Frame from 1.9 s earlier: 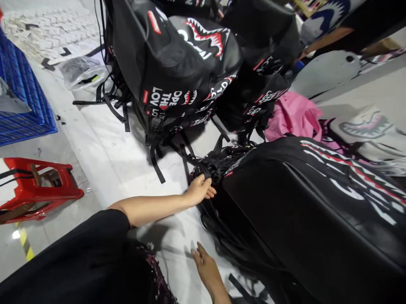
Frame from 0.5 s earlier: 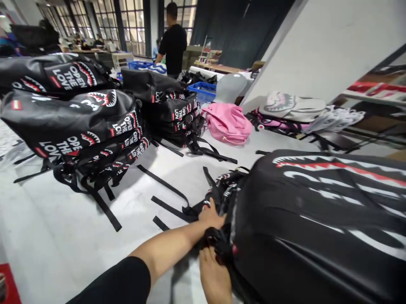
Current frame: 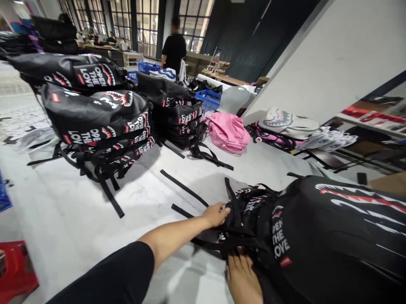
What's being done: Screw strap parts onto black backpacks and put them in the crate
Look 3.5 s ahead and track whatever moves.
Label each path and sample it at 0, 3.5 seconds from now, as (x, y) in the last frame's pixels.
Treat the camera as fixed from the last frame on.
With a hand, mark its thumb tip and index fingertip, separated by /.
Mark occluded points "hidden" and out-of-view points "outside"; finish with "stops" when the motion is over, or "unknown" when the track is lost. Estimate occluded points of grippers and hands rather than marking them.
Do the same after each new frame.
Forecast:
stack of black shark-print backpacks: (324, 241) (231, 201)
left hand: (227, 209)/(223, 203) (70, 125)/(69, 110)
right hand: (234, 265)/(227, 251) (119, 215)/(123, 218)

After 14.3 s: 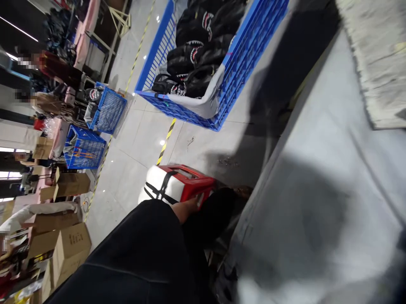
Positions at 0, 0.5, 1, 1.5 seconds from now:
red plastic stool with white cushion: hidden (185, 184) (197, 175) (197, 175)
blue plastic crate of backpacks: (206, 63) (206, 63) (206, 63) (160, 49)

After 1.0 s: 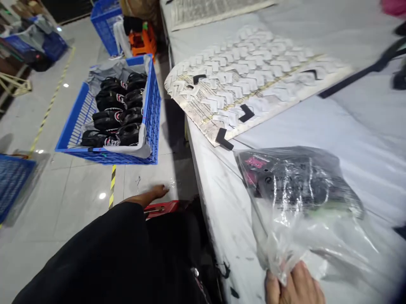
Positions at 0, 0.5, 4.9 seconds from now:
blue plastic crate of backpacks: (114, 114) (89, 115) (127, 178)
clear plastic bag of strap parts: (301, 203) (244, 211) hidden
left hand: (169, 181)/(166, 177) (137, 151)/(135, 146) unknown
right hand: (270, 274)/(282, 253) (225, 256)/(230, 247) unknown

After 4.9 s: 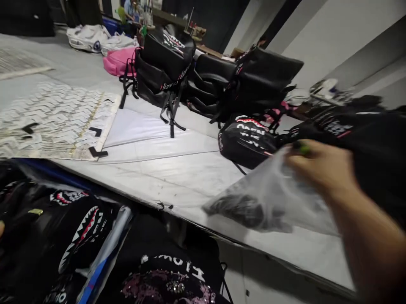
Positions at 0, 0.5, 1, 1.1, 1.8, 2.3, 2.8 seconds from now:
black shark-print backpack: hidden hidden (238, 234) (190, 202) (173, 198) (174, 201) (203, 205)
green-handled screwdriver: hidden hidden (299, 260) (306, 262) (202, 193) (212, 205) (222, 217)

